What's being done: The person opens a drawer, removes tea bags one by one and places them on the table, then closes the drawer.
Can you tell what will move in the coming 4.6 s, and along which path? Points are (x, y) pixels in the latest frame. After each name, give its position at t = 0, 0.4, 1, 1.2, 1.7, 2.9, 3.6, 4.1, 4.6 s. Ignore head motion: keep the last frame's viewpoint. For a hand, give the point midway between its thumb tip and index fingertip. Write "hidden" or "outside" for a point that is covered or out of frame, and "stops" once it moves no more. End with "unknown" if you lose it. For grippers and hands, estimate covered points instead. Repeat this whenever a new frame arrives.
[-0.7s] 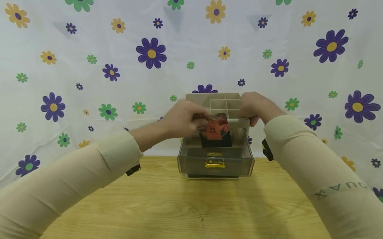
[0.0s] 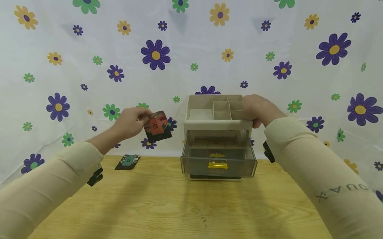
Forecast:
red and black tea bag: (157, 126) (148, 156) (150, 178) (150, 178) (151, 177) (145, 160) stops
left hand: (148, 119) (144, 146) (147, 160) (145, 159) (153, 182) (148, 168) (178, 147) (203, 162) (207, 156)

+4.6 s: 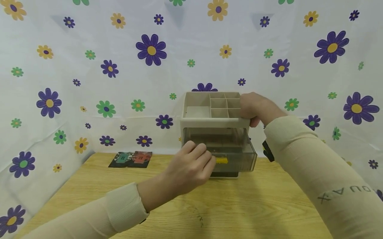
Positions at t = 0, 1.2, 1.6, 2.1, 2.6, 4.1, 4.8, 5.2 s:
translucent drawer with gold handle: (218, 160) (215, 141) (215, 136) stops
translucent drawer with gold handle: hidden (214, 154) (214, 154) (214, 154) (213, 154) (216, 175) (216, 183) (215, 183)
left hand: (204, 155) (202, 138) (202, 135) (207, 139) (208, 151) (210, 170) (212, 181) (206, 165)

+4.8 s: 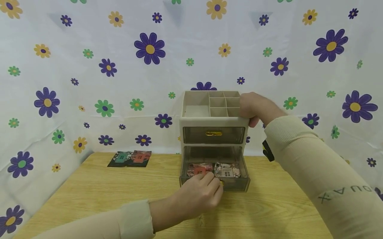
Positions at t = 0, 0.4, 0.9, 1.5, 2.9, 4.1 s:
red and black tea bag: (199, 169) (202, 170) (204, 170) (206, 168) (119, 180) (113, 186)
left hand: (212, 181) (205, 164) (198, 166) (199, 165) (128, 165) (123, 194)

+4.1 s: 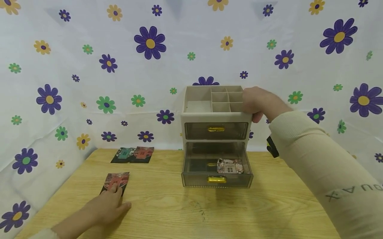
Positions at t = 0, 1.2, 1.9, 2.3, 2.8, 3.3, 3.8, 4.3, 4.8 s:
red and black tea bag: (116, 183) (113, 170) hidden hidden hidden (112, 168) stops
left hand: (126, 191) (120, 178) (129, 163) (156, 151) (186, 150) (209, 152) (211, 157) (216, 154) (215, 156)

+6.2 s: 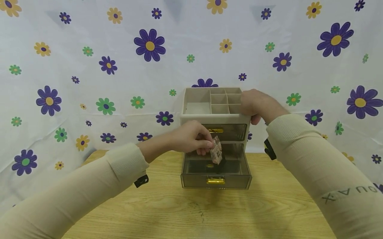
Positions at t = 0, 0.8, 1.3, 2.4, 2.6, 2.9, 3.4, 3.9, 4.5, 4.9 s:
beige and black tea bag: (216, 151) (183, 151) (162, 154) (133, 181) (134, 184) (136, 188) (137, 186) (135, 179) (133, 173) (134, 172)
left hand: (205, 146) (166, 140) (142, 143) (127, 169) (129, 170) (132, 173) (143, 192) (142, 185) (140, 178) (139, 177)

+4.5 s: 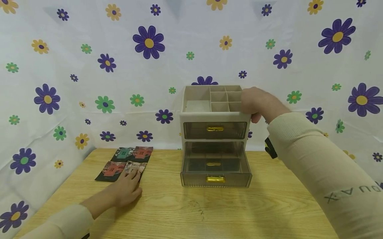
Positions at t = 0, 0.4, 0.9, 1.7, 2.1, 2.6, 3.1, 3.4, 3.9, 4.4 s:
translucent drawer with gold handle: (215, 177) (215, 177) (215, 177) (215, 177) (215, 177) (217, 174) (216, 167) (216, 163) (214, 156) (215, 151)
left hand: (140, 176) (139, 175) (146, 168) (185, 184) (197, 182) (200, 179) (200, 170) (201, 165) (200, 156) (200, 152)

